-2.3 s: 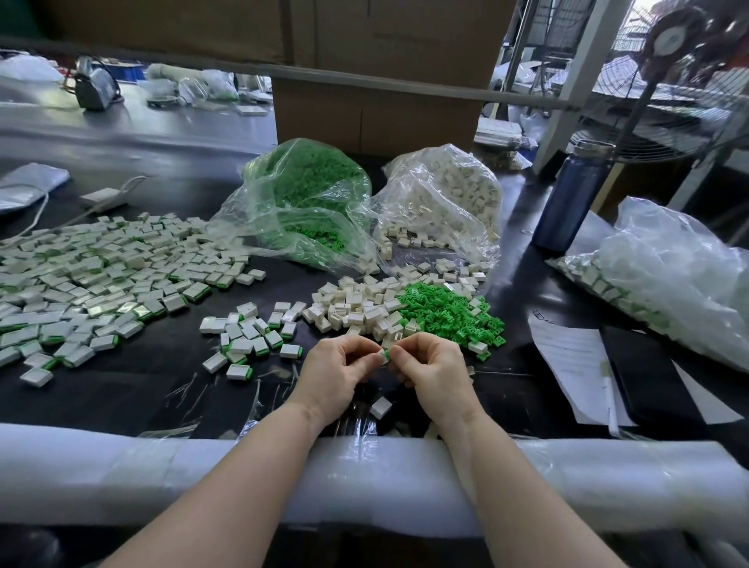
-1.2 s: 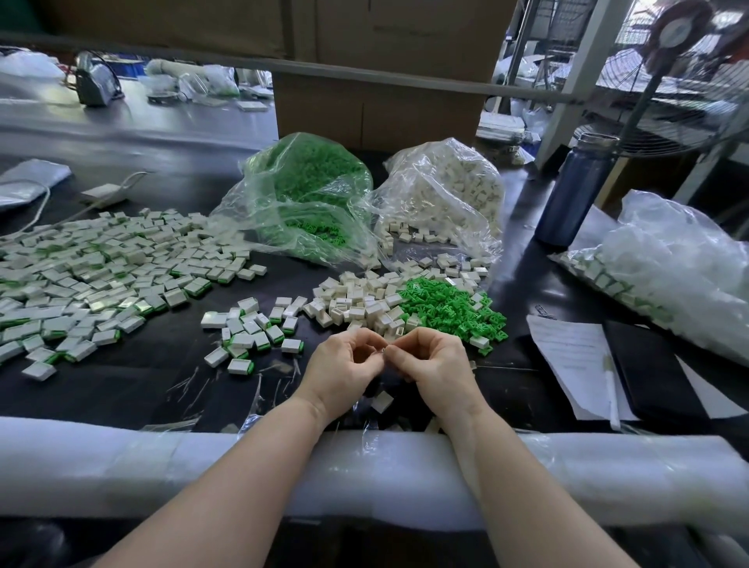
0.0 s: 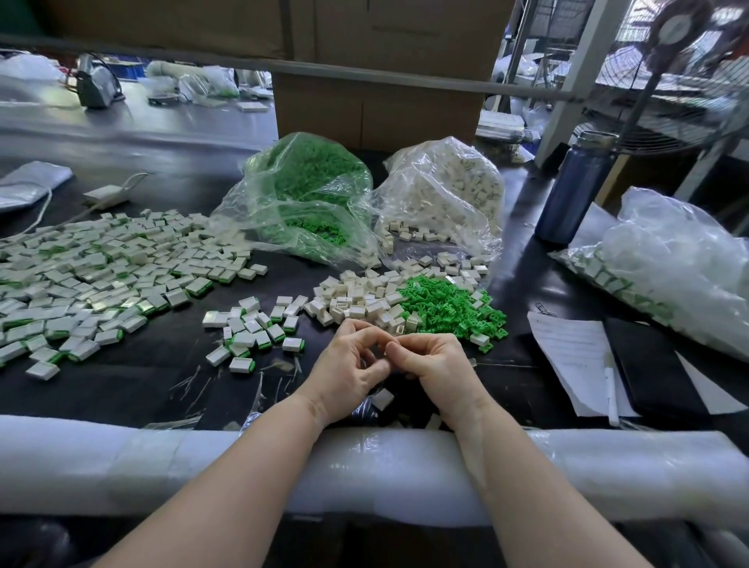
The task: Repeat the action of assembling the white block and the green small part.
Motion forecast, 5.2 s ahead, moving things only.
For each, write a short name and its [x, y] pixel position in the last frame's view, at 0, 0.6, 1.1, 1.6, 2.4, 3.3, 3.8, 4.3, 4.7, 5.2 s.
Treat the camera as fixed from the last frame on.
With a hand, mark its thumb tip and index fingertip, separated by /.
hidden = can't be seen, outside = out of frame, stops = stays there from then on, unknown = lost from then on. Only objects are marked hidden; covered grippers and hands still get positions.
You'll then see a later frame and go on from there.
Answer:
white block: hidden hidden hidden [384, 347] [380, 344] [325, 330] [296, 323] stops
white block: hidden hidden hidden hidden hidden [354, 330] [362, 340] [369, 350] [374, 347] [381, 346]
white block with green clip: [293, 344] [293, 344] [293, 344] [293, 344] [293, 344] [272, 350] stops
left hand: [390, 359]/[402, 349] [388, 359]/[401, 350] [392, 362]/[401, 356] [392, 344]/[394, 337] [384, 344]/[389, 332] [347, 335]/[326, 302] [363, 338]/[368, 326] [369, 342]/[375, 332] [373, 341]/[382, 336] [387, 346]/[389, 340]
right hand: [382, 348]/[374, 348] [381, 347]/[373, 349] [381, 350]/[374, 353] [389, 330]/[378, 339] [395, 334]/[397, 342] [421, 334]/[416, 336] [408, 343]/[407, 341] [405, 345]/[410, 340] [403, 338]/[404, 334] [394, 341]/[393, 336]

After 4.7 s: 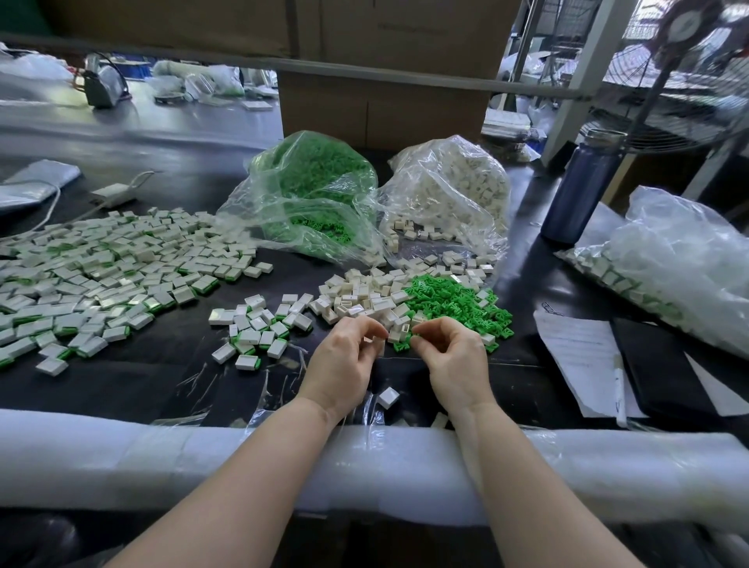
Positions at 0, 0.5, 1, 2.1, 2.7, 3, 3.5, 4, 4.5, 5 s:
white block: [379, 345] [386, 344] [388, 347] [389, 365] [392, 348] [390, 348] [388, 357] [390, 361] [388, 345] [386, 348]
small green plastic clip: [410, 335] [398, 337] [394, 346] [395, 357] [399, 346] [397, 346] [393, 352] [392, 350] stops
left hand: [378, 339]/[388, 335] [392, 345]/[394, 338] [388, 347]/[391, 341] [388, 362]/[398, 361] [393, 352]/[395, 343] [387, 343]/[396, 347] [387, 349]/[395, 362] [387, 353]/[393, 357] [393, 348]/[398, 344] [387, 349]/[393, 347]
right hand: [408, 337]/[409, 333] [399, 339]/[398, 334] [394, 347]/[392, 345] [392, 365]/[396, 355] [397, 338]/[396, 342] [394, 341]/[396, 348] [391, 347]/[394, 358] [390, 354]/[393, 362] [388, 343]/[395, 348] [388, 344]/[392, 350]

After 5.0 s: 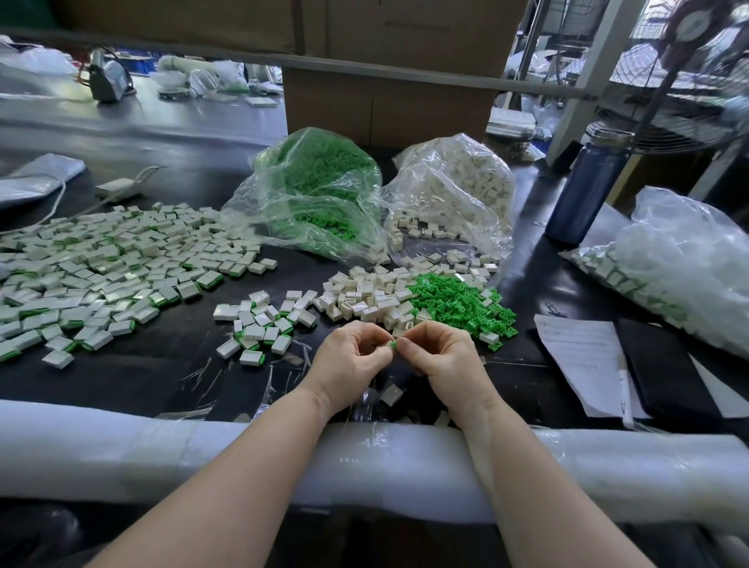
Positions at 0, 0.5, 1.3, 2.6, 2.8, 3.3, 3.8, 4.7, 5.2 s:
white block: [390, 345] hidden hidden [391, 346] [391, 345] [326, 306] hidden hidden hidden
white block: [373, 334] [373, 334] [373, 334] [373, 334] [373, 334] [373, 334] [373, 334] [383, 348] [389, 342]
left hand: [390, 346]/[397, 345] [400, 350]/[407, 343] [401, 360]/[412, 354] [398, 348]/[397, 345] [398, 346]/[398, 344] [330, 317]/[333, 301] [347, 332]/[329, 307] [384, 345]/[385, 331] [394, 346]/[395, 340]
right hand: [392, 341]/[396, 348] [389, 335]/[380, 348] [391, 345]/[383, 353] [393, 344]/[396, 342] [394, 340]/[397, 343] [444, 318]/[445, 332] [450, 330]/[441, 329] [426, 334]/[426, 333] [415, 334]/[415, 332]

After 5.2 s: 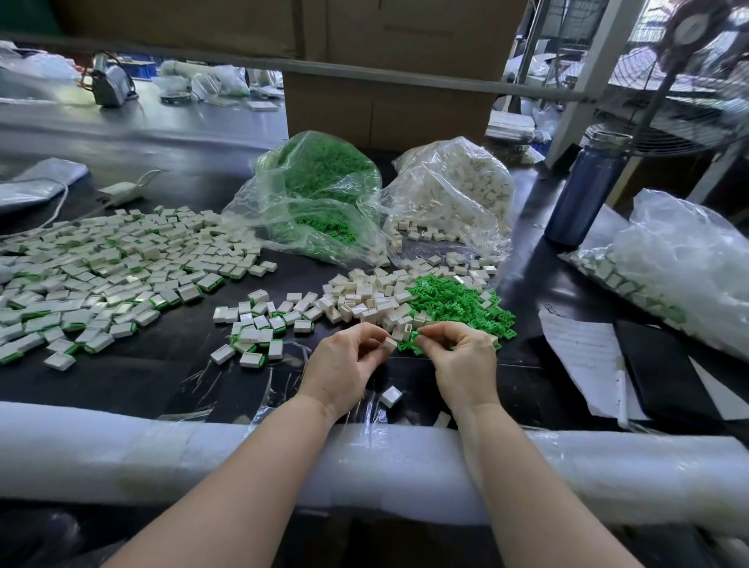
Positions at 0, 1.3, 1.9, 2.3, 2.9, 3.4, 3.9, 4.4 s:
white block: [389, 344] [394, 349] [392, 359] [394, 369] [395, 345] [391, 354] stops
small green plastic clip: [414, 336] [399, 344] [399, 348] [399, 345] [397, 340] [395, 351] stops
left hand: [393, 348]/[394, 342] [397, 351]/[400, 346] [391, 354]/[399, 347] [394, 364]/[401, 359] [394, 343]/[396, 340] [390, 353]/[395, 353] stops
right hand: [414, 336]/[414, 334] [399, 343]/[399, 339] [397, 356]/[402, 341] [395, 365]/[402, 352] [397, 342]/[398, 342] [394, 349]/[397, 356] stops

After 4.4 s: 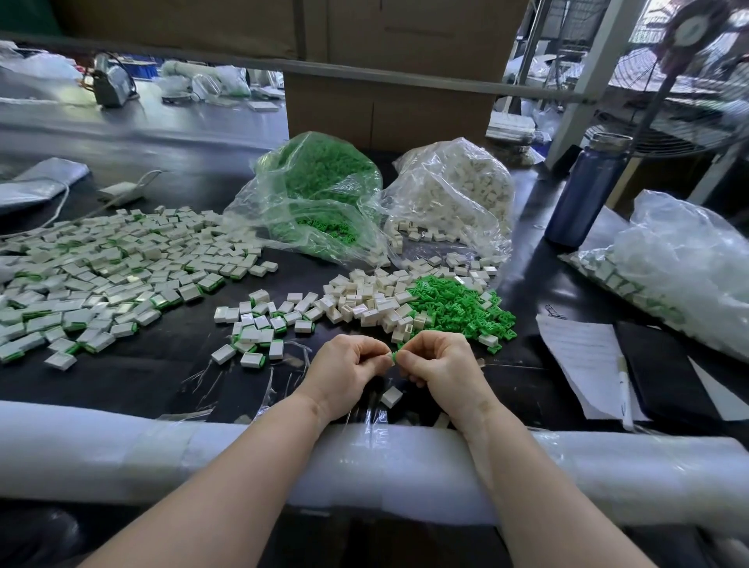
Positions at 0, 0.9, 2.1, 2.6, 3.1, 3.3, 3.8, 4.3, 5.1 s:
white block: [391, 358] hidden hidden hidden [392, 349] [383, 340] hidden hidden hidden
small green plastic clip: [394, 356] [391, 350] hidden hidden [394, 345] [387, 338] hidden hidden hidden
left hand: [391, 356]/[396, 353] [388, 352]/[396, 351] [400, 362]/[408, 356] [397, 353]/[404, 347] [399, 349]/[396, 348] [387, 337]/[389, 335] [336, 327]/[325, 312] [351, 333]/[328, 306] [385, 348]/[386, 327]
right hand: [394, 354]/[397, 362] [388, 352]/[394, 355] [389, 341]/[383, 361] [390, 332]/[380, 351] [395, 343]/[398, 347] [402, 333]/[407, 338] [433, 327]/[434, 336] [424, 340]/[420, 330] [406, 350]/[398, 335]

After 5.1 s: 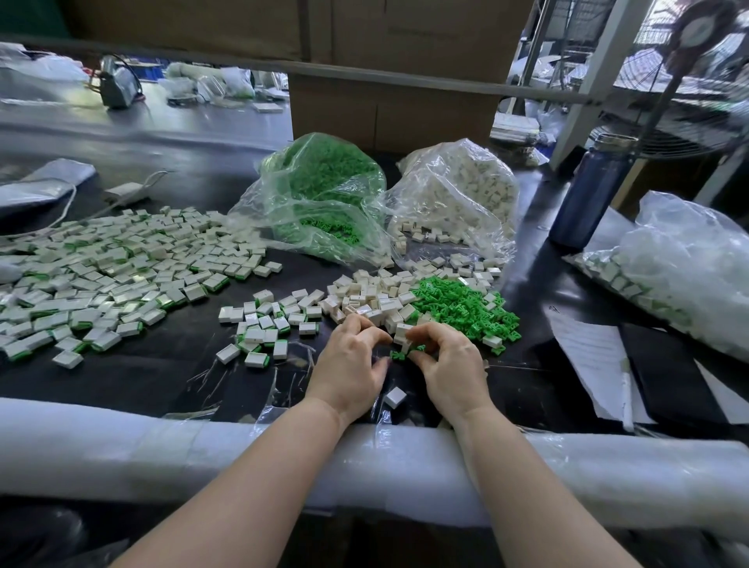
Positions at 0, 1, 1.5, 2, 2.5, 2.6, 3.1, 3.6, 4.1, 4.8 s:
white block: hidden [396, 347] [392, 352] [383, 340] [389, 345] [389, 346] [395, 348] [397, 351] [397, 353] [398, 371]
left hand: [389, 348]/[389, 328] [398, 349]/[403, 321] [392, 345]/[386, 341] [386, 336]/[377, 337] [387, 346]/[391, 339] [388, 347]/[391, 340] [393, 348]/[397, 344] [396, 350]/[399, 347] [394, 351]/[400, 347] [399, 367]/[405, 366]
right hand: [410, 350]/[402, 336] [410, 354]/[404, 340] [402, 347]/[403, 350] [393, 354]/[392, 349] [410, 346]/[403, 348] [409, 346]/[401, 347] [406, 343]/[410, 337] [403, 348]/[406, 344] [403, 350]/[402, 351] [399, 368]/[400, 362]

